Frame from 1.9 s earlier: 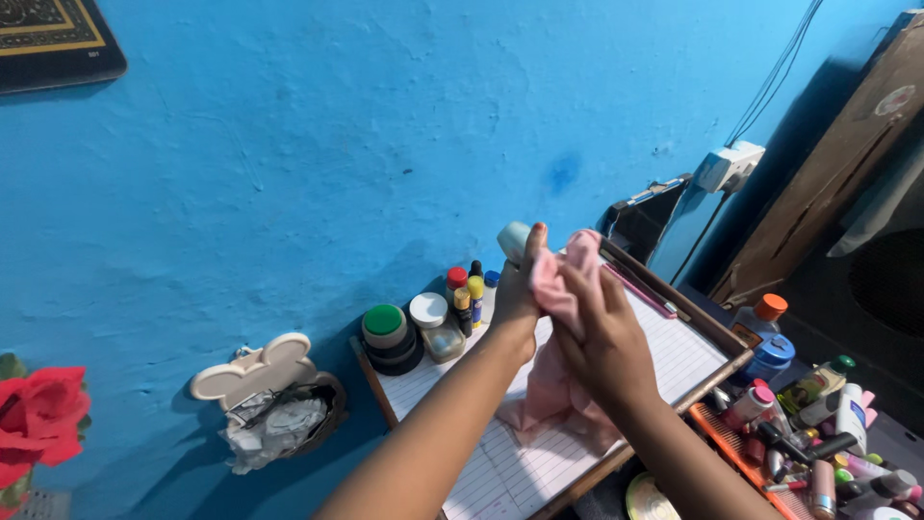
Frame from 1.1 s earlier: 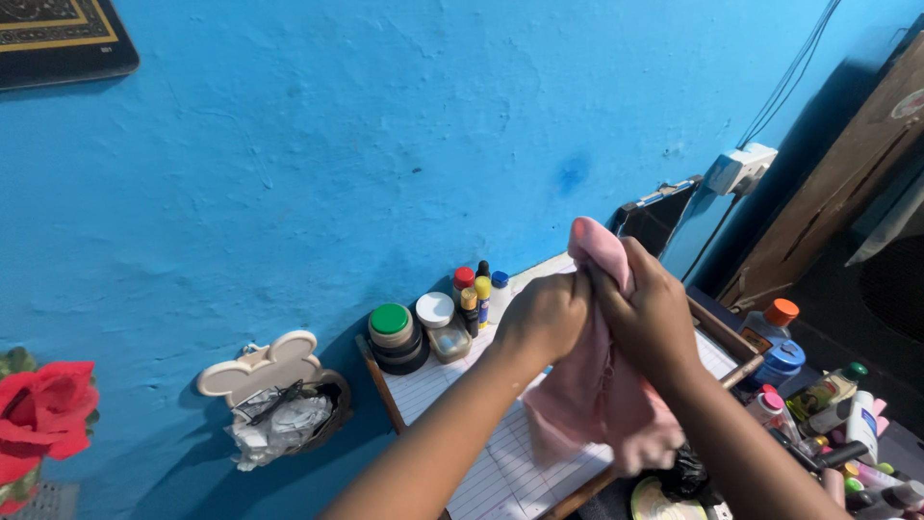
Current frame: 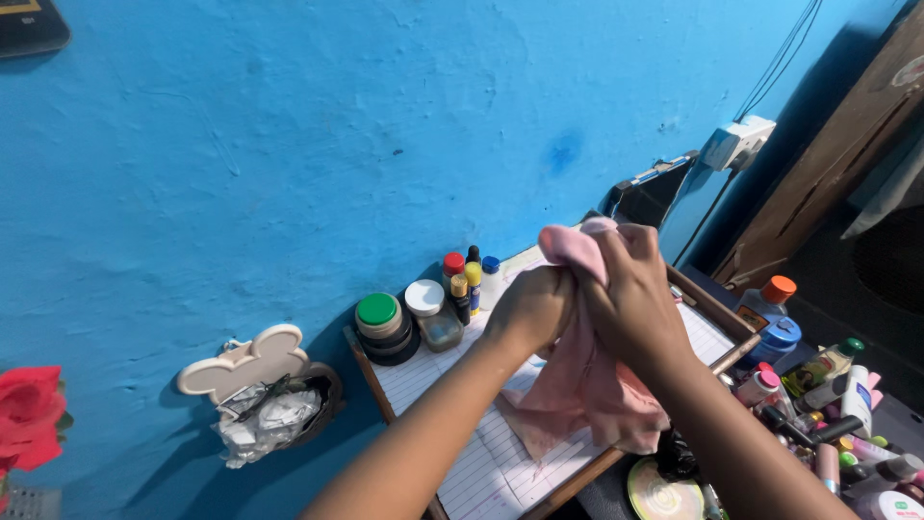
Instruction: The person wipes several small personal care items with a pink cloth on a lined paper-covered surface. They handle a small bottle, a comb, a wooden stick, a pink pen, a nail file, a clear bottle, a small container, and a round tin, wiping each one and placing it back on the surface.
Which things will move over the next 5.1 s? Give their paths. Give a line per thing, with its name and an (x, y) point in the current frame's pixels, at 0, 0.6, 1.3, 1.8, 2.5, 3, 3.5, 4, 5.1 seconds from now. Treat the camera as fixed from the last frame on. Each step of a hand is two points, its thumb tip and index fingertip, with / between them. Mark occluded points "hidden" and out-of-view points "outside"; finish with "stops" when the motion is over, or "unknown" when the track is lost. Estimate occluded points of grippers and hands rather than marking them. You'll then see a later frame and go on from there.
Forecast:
pink cloth: (585, 368) (547, 305) (573, 381) (604, 333) (610, 379) (590, 404) (605, 368) (598, 408) (630, 375)
clear bottle with silver cap: (560, 250) (536, 231) (574, 251) (568, 283) (564, 302) (575, 307) (556, 291) (568, 306) (588, 306)
left hand: (576, 290)/(570, 291) (508, 216)/(557, 233) (595, 235)/(564, 223) (579, 259)/(572, 269) (552, 263)/(548, 290) (575, 272)/(557, 285) (544, 232)/(535, 256) (566, 253)/(551, 269) (594, 326)/(573, 253)
right hand: (585, 268)/(588, 231) (551, 287)/(564, 237) (612, 258)/(566, 265) (600, 282)/(617, 259) (623, 277)/(612, 304) (602, 287)/(576, 298) (593, 283)/(610, 285) (586, 325)/(583, 294) (624, 253)/(619, 261)

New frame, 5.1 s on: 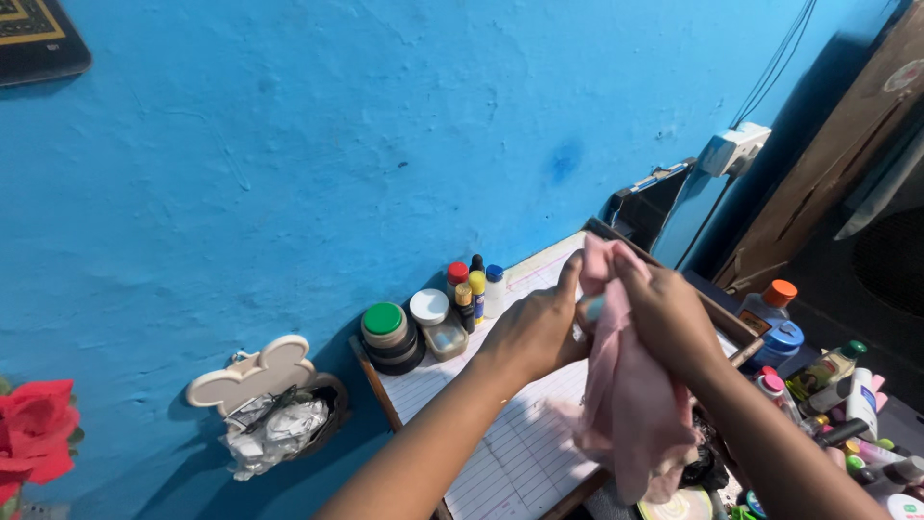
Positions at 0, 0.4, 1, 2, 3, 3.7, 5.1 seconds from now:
pink cloth: (632, 383) (621, 336) (635, 385) (583, 450) stops
clear bottle with silver cap: (589, 315) (586, 323) (541, 248) (505, 251) (498, 255) stops
left hand: (596, 334)/(573, 263) (611, 357)/(593, 265) (576, 250)/(555, 237) (491, 228)/(499, 226) (628, 323)/(626, 317) (772, 392)/(770, 390) (839, 500)/(845, 479)
right hand: (623, 262)/(618, 270) (627, 255)/(615, 258) (609, 335)/(611, 287) (499, 273)/(501, 259) (632, 386)/(625, 383) (776, 427)/(752, 403) outside/(907, 491)

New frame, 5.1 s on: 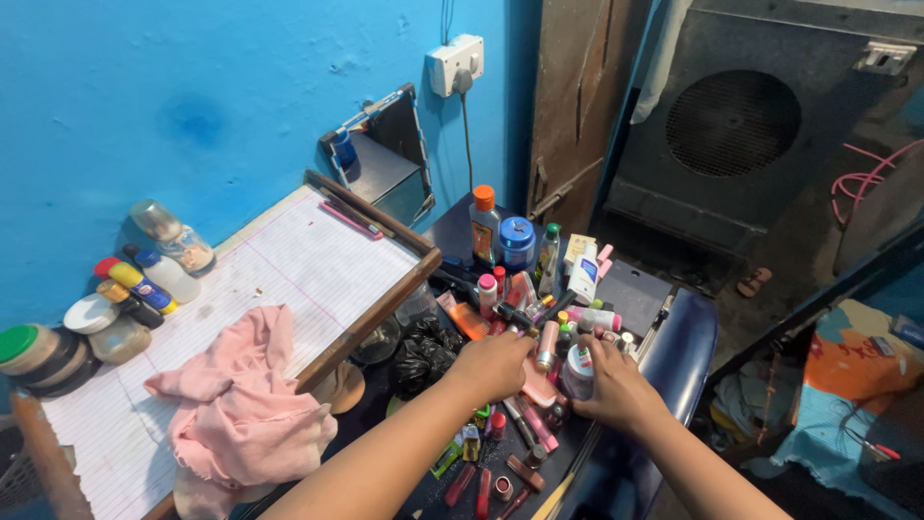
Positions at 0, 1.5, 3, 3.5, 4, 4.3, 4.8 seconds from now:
pink cloth: (245, 412) (245, 412) (207, 322) (228, 303) (211, 297) (260, 303) (236, 326)
round translucent purple container: (579, 377) (231, 284) (228, 295) (196, 309) (199, 312) (201, 304) (231, 298)
small white round tin with red and green label: (582, 360) (232, 237) (240, 268) stops
left hand: (517, 364)/(530, 343) (246, 330)/(209, 251) (227, 320)/(214, 286) (215, 342)/(172, 268) (218, 343)/(199, 287) (222, 343)/(181, 271) (220, 324)/(201, 276)
right hand: (575, 409)/(584, 336) (247, 269)/(263, 218) (198, 345)/(193, 316) (206, 288)/(215, 271) (169, 295)/(182, 262) (215, 258)/(244, 244) (217, 346)/(209, 308)

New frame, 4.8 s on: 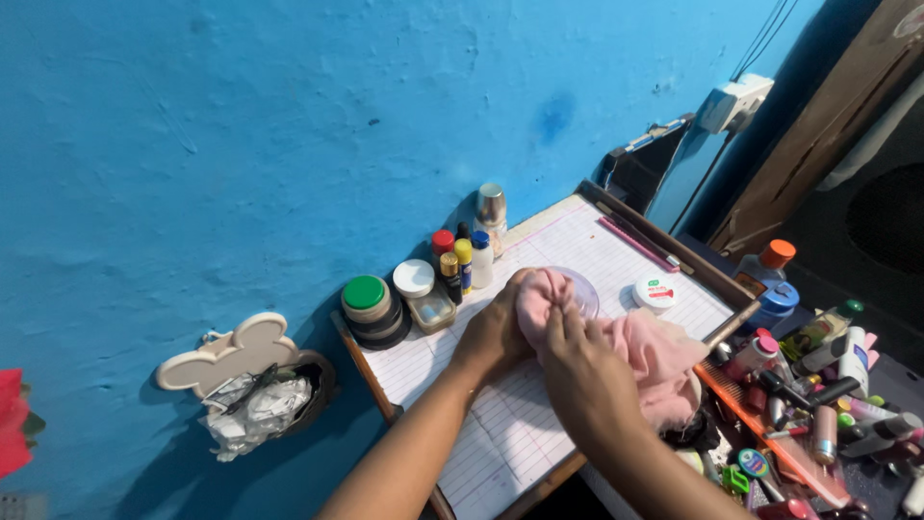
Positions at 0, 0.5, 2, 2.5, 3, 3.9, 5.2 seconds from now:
pink cloth: (628, 347) (626, 328) (634, 340) (620, 336) (601, 353) (643, 336) (643, 343)
round translucent purple container: (563, 305) (542, 306) (537, 316) (525, 304) (571, 313) (564, 342) (558, 315)
left hand: (551, 328)/(529, 274) (564, 352)/(520, 267) (554, 337)/(534, 288) (542, 318)/(528, 276) (533, 314)/(561, 297) (581, 388)/(553, 300) (561, 357)/(543, 279)
right hand: (562, 353)/(558, 312) (546, 267)/(548, 252) (571, 317)/(572, 272) (545, 314)/(546, 271) (607, 271)/(561, 290) (580, 306)/(571, 280) (594, 288)/(583, 268)

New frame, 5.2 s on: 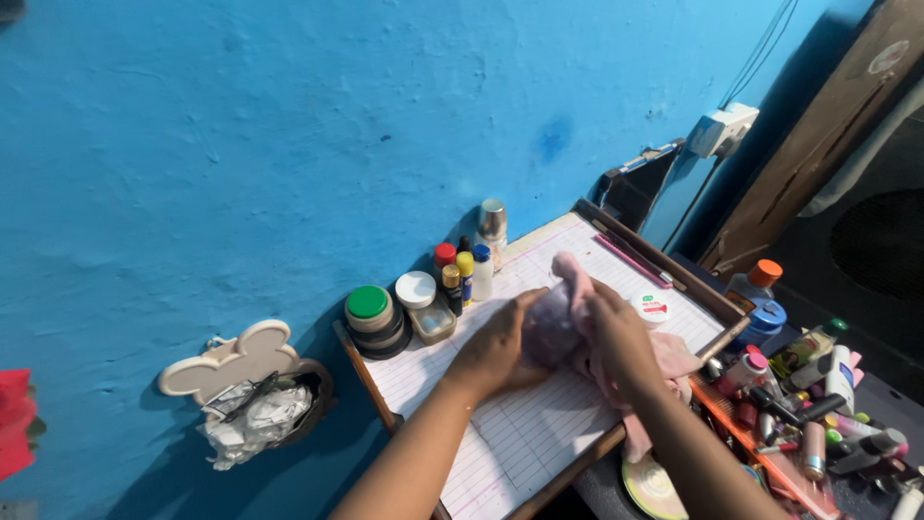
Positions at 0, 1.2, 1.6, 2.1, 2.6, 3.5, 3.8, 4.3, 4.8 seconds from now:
pink cloth: (635, 354) (623, 342) (614, 343) (613, 339) (635, 343) (641, 330) (629, 341) (616, 332) (629, 342)
round translucent purple container: (553, 326) (530, 308) (535, 305) (535, 309) (543, 322) (550, 312) (562, 326) (549, 323) (555, 320)
left hand: (556, 368)/(539, 291) (518, 301)/(510, 277) (505, 287)/(515, 283) (507, 287)/(514, 287) (501, 291)/(522, 292) (556, 352)/(533, 281) (550, 361)/(563, 303) (568, 361)/(529, 271) (568, 364)/(537, 290)
right hand: (588, 301)/(577, 281) (571, 283)/(573, 251) (554, 376)/(540, 335) (543, 362)/(532, 328) (586, 308)/(580, 277) (646, 308)/(640, 284) (592, 315)/(580, 294) (580, 339)/(546, 323) (597, 328)/(557, 312)

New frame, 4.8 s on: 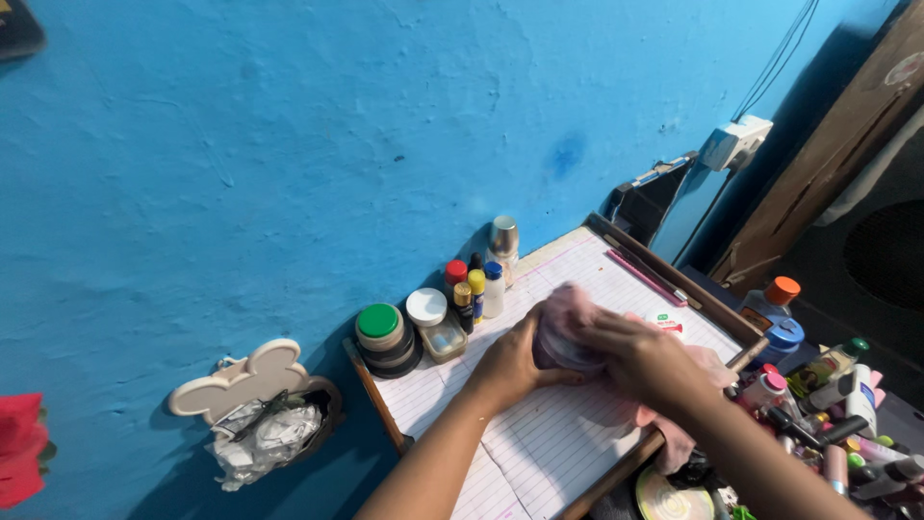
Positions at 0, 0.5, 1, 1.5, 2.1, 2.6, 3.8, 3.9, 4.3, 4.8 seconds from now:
pink cloth: (642, 361) (652, 373) (648, 369) (658, 383) (661, 358) (661, 358) (710, 381) (732, 390) (772, 364) (696, 346)
round translucent purple container: (567, 338) (570, 338) (579, 332) (573, 337) (554, 358) (453, 393) stops
small white round tin with red and green label: (666, 325) (666, 325) (666, 325) (666, 325) (666, 325) (666, 325) (666, 325) (666, 325) (663, 329) (573, 341)
left hand: (582, 384)/(549, 307) (581, 385)/(544, 299) (570, 371)/(548, 302) (582, 385)/(542, 297) (550, 410)/(527, 319) (431, 431)/(421, 375) (614, 346)/(606, 327) (648, 347)/(637, 320) (703, 352)/(676, 310) (614, 363)/(586, 323)
right hand: (610, 347)/(570, 330) (598, 318)/(585, 294) (591, 384)/(550, 341) (637, 349)/(622, 309) (584, 405)/(558, 323) (495, 429)/(473, 359) (714, 344)/(697, 337) (765, 329)/(739, 323) (771, 337)/(768, 291) (643, 348)/(610, 329)

